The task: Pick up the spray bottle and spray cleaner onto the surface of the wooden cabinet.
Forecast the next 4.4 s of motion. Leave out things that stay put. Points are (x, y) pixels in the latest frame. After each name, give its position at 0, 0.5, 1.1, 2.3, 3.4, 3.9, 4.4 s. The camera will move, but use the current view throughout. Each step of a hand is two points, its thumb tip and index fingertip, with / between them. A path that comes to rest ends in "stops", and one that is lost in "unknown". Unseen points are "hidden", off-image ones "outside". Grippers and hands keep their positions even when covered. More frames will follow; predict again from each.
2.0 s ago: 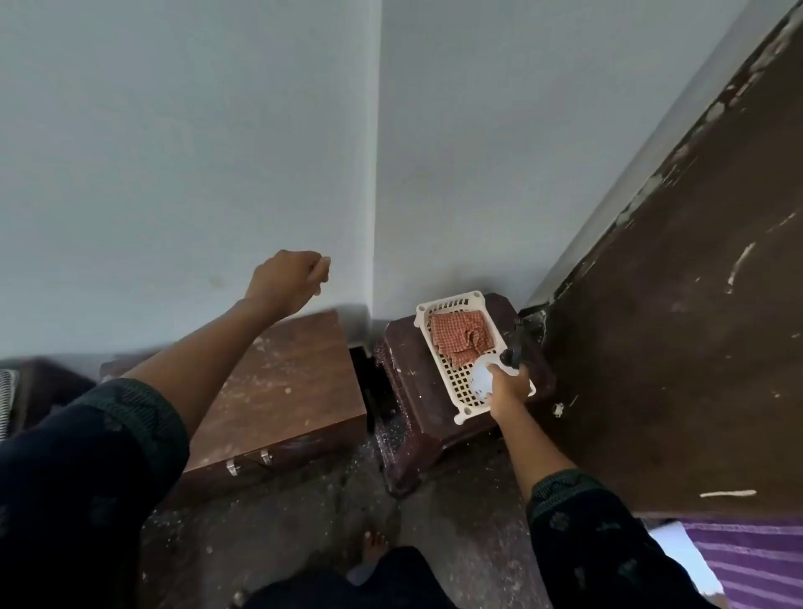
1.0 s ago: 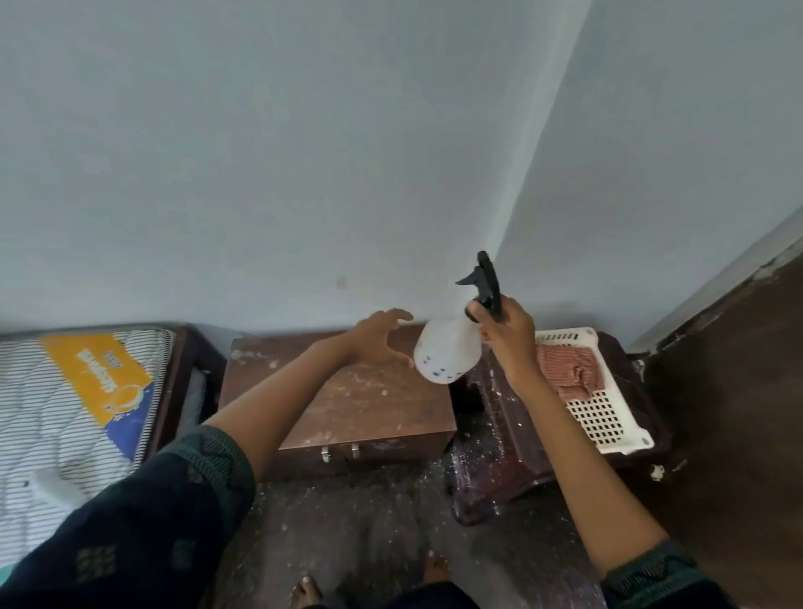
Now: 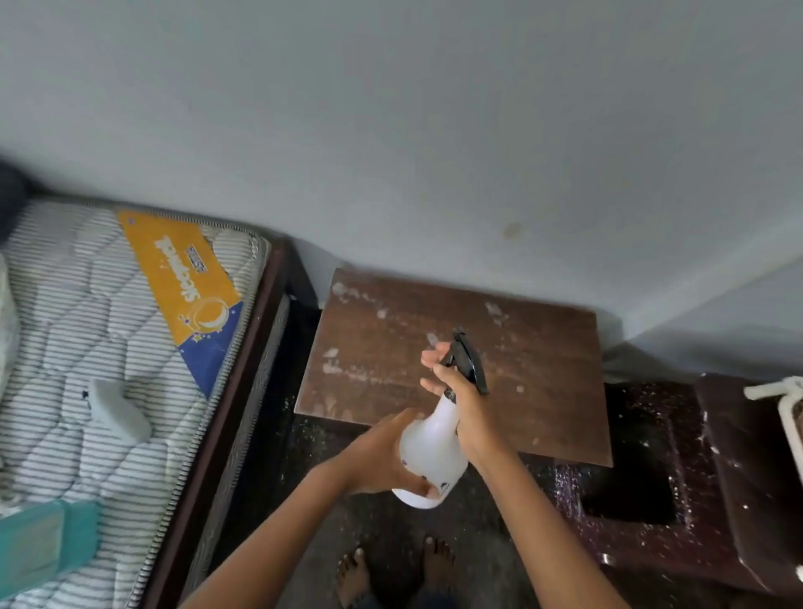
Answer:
white spray bottle with black trigger: (438, 439) (430, 451) (454, 446) (594, 460) (540, 537) (490, 511) (403, 489)
left hand: (439, 487)/(429, 413) (435, 491)/(424, 433) (470, 476)/(450, 425) (493, 428)/(482, 409) (386, 442)/(383, 404) (339, 491)/(346, 433) (302, 441)/(288, 393)
right hand: (436, 369)/(435, 351) (419, 373)/(411, 379) (426, 358)/(422, 376) (616, 376)/(606, 390) (514, 436)/(513, 462) (442, 418)/(456, 450) (342, 410)/(361, 433)

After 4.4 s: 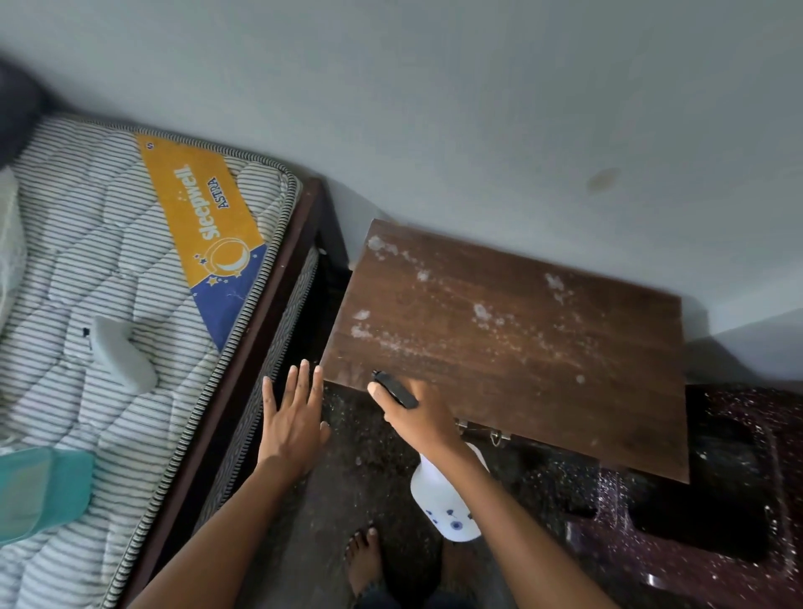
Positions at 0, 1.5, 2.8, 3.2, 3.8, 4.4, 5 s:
white spray bottle with black trigger: (442, 486) (607, 461) (656, 581) (528, 509) (501, 427) (613, 468) (508, 528)
left hand: (323, 414)/(312, 358) (383, 416)/(398, 373) (393, 418)/(395, 380) (389, 412)/(396, 378) (397, 408)/(395, 378) (396, 416)/(399, 380) (389, 417)/(399, 379)
right hand: (374, 383)/(394, 414) (621, 345)/(610, 359) (662, 461)/(656, 472) (470, 394)/(470, 406) (443, 328)/(442, 339) (642, 374)/(637, 382) (501, 421)/(497, 432)

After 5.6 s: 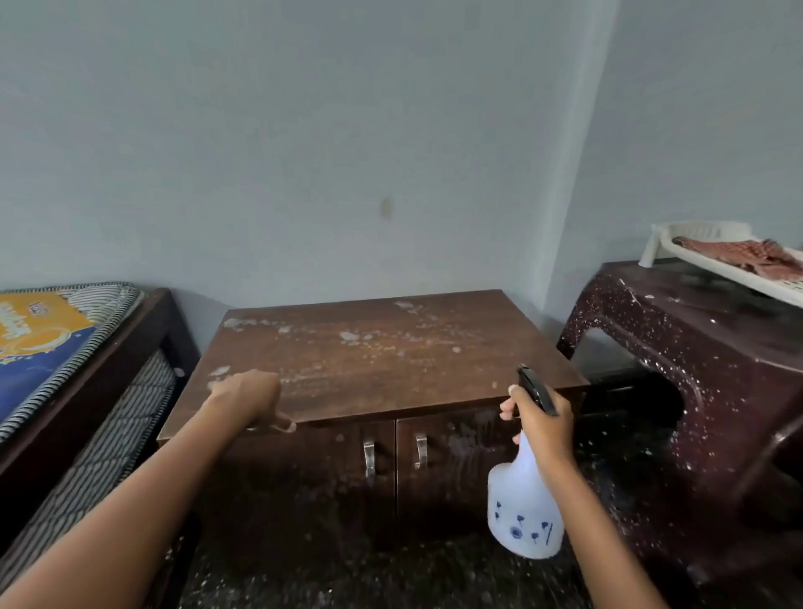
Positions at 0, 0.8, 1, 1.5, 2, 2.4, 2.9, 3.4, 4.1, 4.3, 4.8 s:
white spray bottle with black trigger: (526, 487) (493, 606) outside outside outside outside outside outside (520, 603) (548, 599) (475, 607)
left hand: (295, 428)/(259, 422) (262, 454)/(270, 400) (262, 452)/(270, 400) (268, 457)/(270, 400) (269, 466)/(268, 405) (338, 494)/(332, 446) (410, 553)/(419, 547) (408, 560)/(412, 559) (390, 559)/(396, 561) (385, 560)/(394, 561) (289, 543)/(296, 516)
right hand: (513, 391)/(506, 399) (464, 496)/(463, 505) (475, 505)/(475, 506) (564, 498)/(562, 497) (543, 535)/(540, 549) (489, 549)/(484, 551) (513, 546)/(510, 549) (548, 548)/(544, 563) (497, 482)/(491, 500) (540, 479)/(532, 490) (444, 485)/(440, 502)

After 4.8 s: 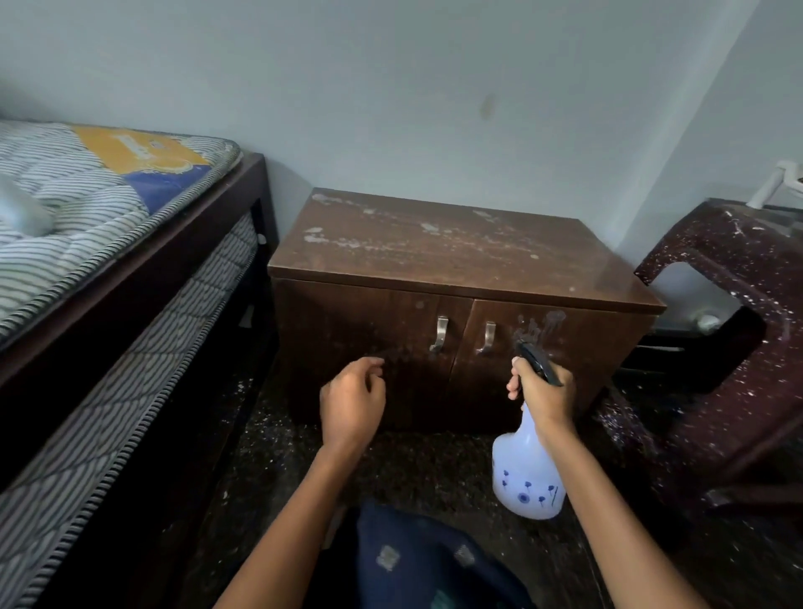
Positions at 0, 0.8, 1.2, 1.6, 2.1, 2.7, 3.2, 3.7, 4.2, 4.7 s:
white spray bottle with black trigger: (527, 458) (468, 479) (470, 495) (488, 510) (492, 506) (460, 484) (422, 434) (442, 413) (447, 438) (424, 454)
left hand: (373, 375)/(379, 358) (357, 403)/(367, 398) (337, 401)/(346, 398) (326, 401)/(334, 402) (326, 403)/(334, 403) (324, 406)/(334, 405) (320, 400)/(300, 382) (343, 389)/(346, 379) (360, 393)/(364, 381) (336, 398)/(339, 382)
right hand: (515, 362)/(510, 373) (433, 412)/(434, 416) (409, 436)/(417, 445) (439, 434)/(445, 446) (443, 433)/(452, 439) (402, 426)/(412, 434) (364, 370)/(372, 375) (421, 322)/(422, 334) (419, 342)/(419, 355) (367, 382)/(376, 387)

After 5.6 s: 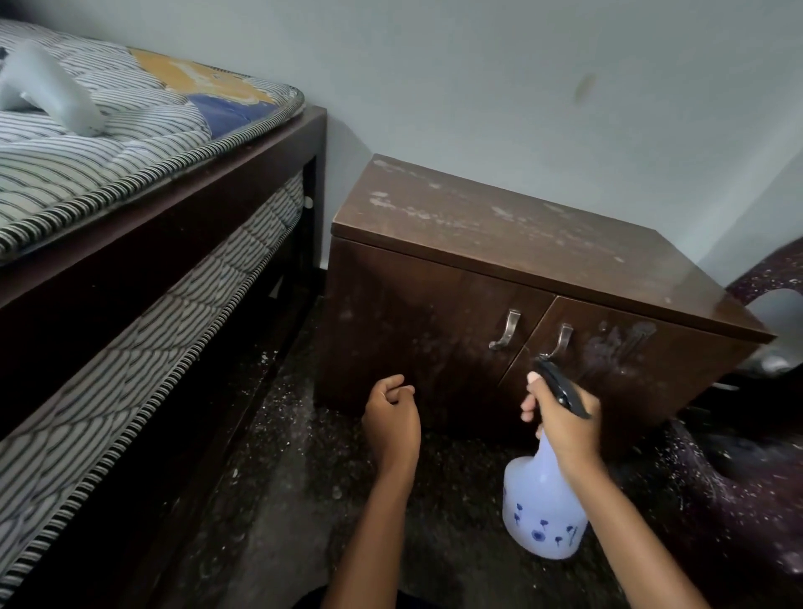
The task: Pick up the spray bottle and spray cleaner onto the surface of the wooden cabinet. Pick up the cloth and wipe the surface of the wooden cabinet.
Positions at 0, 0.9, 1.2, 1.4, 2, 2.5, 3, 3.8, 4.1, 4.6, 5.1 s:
white spray bottle with black trigger: (545, 487) (636, 569) (716, 577) (758, 515) (758, 301) outside outside outside outside stops
left hand: (399, 388)/(404, 375) (454, 388)/(463, 376) (494, 382)/(504, 374) (499, 376)/(508, 367) (531, 318)/(554, 260) (544, 338)/(562, 263) (580, 275)/(569, 277) (697, 287)/(678, 289) (701, 281)/(678, 285) (692, 271)/(678, 277) (692, 277)/(674, 279)
right hand: (531, 377)/(527, 392) (628, 443)/(617, 468) (738, 455)/(713, 476) (745, 374)/(720, 404) (681, 171)/(672, 212) outside outside outside outside outside outside

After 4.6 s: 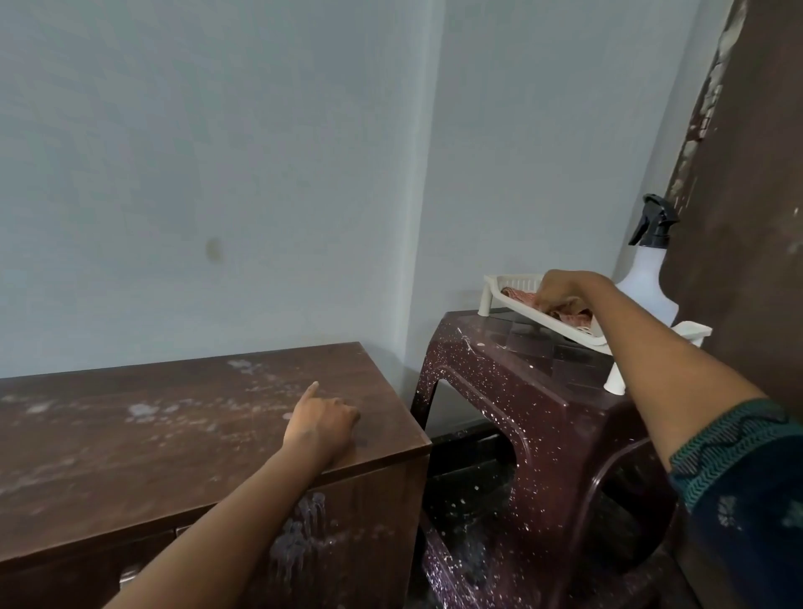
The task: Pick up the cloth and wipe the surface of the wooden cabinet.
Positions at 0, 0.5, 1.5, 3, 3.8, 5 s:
red checkered cloth: (552, 305) (541, 290) (243, 333) outside (129, 479) (243, 468)
left hand: (346, 410)/(349, 411) (344, 420)/(344, 417) (146, 318)/(177, 341) outside (126, 526)/(67, 518) (270, 441)/(296, 398)
right hand: (538, 311)/(545, 308) (556, 273)/(548, 277) (294, 306)/(277, 292) (66, 443)/(25, 420) (153, 373)/(101, 337) (230, 446)/(303, 391)

